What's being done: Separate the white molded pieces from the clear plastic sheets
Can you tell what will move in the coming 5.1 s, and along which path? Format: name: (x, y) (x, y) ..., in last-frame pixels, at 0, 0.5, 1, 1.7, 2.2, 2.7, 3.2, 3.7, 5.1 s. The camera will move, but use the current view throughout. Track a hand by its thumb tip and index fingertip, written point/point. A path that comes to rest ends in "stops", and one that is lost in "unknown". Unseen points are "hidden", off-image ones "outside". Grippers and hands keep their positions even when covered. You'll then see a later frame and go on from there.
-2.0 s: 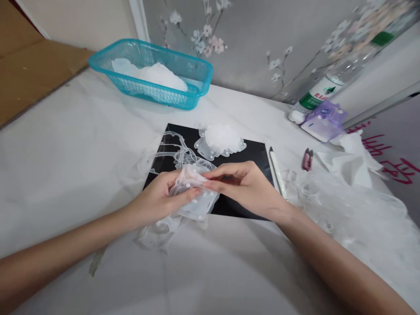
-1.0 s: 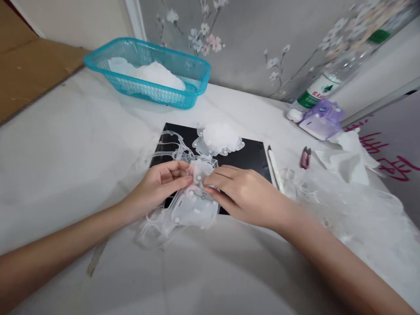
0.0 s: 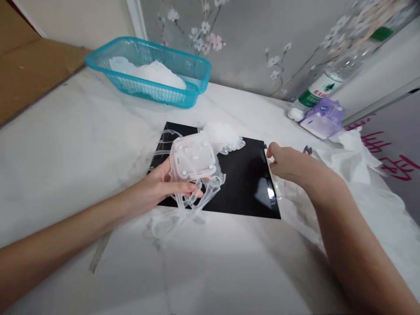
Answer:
translucent rectangular molded piece: (194, 157) (194, 168) (200, 157) (190, 165) (149, 145) (204, 175) (222, 178) (310, 110) hidden
translucent rectangular molded piece: hidden hidden hidden hidden hidden hidden hidden (205, 175) (190, 164)
stringy clear plastic trim web: (180, 199) (179, 203) (180, 188) (180, 186) (182, 175) (184, 182) (180, 163) (176, 167) (165, 161)
left hand: (198, 186)/(200, 160) (189, 196)/(195, 179) (176, 156)/(185, 167) (188, 178)/(180, 187) (139, 140)/(134, 147) (196, 179)/(186, 171) (195, 187)/(187, 201) (180, 195)/(167, 205) (196, 180)/(192, 197)
right hand: (275, 166)/(270, 159) (234, 159)/(236, 173) (225, 165)/(224, 175) (212, 188)/(215, 194) (242, 190)/(255, 199) (214, 175)/(204, 170) (212, 173)/(218, 189) (327, 105)/(312, 100) (205, 189)/(202, 184)

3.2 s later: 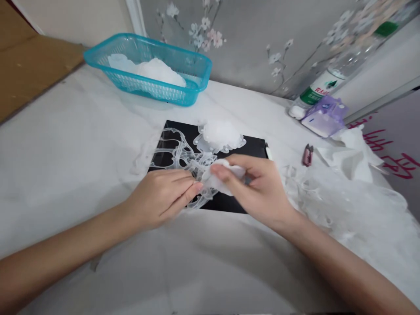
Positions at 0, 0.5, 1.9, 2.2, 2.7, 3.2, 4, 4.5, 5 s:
translucent rectangular molded piece: (223, 177) (312, 108) hidden hidden hidden hidden hidden hidden hidden
translucent rectangular molded piece: hidden (206, 174) (191, 162) (189, 168) (287, 129) (341, 100) hidden hidden hidden
stringy clear plastic trim web: (180, 162) (176, 165) (165, 160) (169, 161) (196, 163) (183, 167) (161, 175) (211, 282) hidden
left hand: (196, 186)/(188, 200) (181, 194)/(167, 204) (197, 178)/(192, 196) (197, 190)/(194, 202) (185, 202)/(179, 211) unknown
right hand: (213, 171)/(220, 187) (330, 102)/(315, 97) (206, 188)/(203, 183) (199, 189)/(194, 182) (294, 120)/(292, 123) (373, 98)/(349, 102) (171, 232)/(174, 200) outside unknown

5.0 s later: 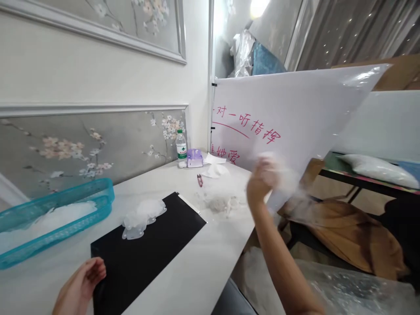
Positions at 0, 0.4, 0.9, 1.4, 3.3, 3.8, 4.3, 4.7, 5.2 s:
stringy clear plastic trim web: (289, 188) (219, 196) hidden hidden hidden hidden hidden hidden hidden
stack of white molded pieces: (143, 216) (143, 216) (132, 225) (118, 224) hidden hidden hidden hidden hidden
left hand: (99, 265)/(100, 262) (103, 264)/(103, 264) (108, 268)/(112, 280) (106, 273)/(111, 285) unknown
right hand: (230, 178)/(229, 172) (233, 202)/(232, 192) (144, 248)/(152, 205) (127, 226)/(124, 220) unknown

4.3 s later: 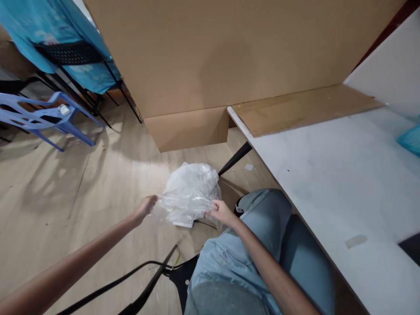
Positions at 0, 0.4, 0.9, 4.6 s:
clear plastic bag of molded sheets: (187, 195) (194, 191) (181, 183) (180, 192)
left hand: (162, 196)/(160, 195) (158, 182)/(156, 178) (173, 182)/(164, 174) (166, 183)/(173, 183)
right hand: (204, 206)/(206, 207) (218, 184)/(230, 189) (191, 150)/(196, 150) (193, 189)/(193, 181)

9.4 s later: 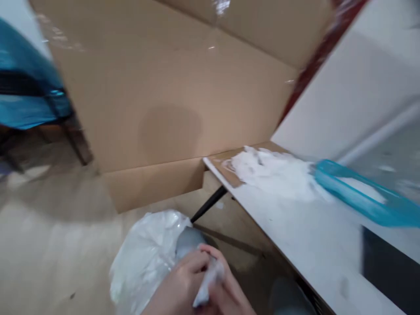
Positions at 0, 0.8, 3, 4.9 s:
clear plastic bag of molded sheets: (150, 258) (155, 277) (138, 272) (157, 261)
left hand: (202, 288)/(213, 282) (147, 262)/(142, 259) (116, 249)/(114, 261) (134, 229)/(128, 237)

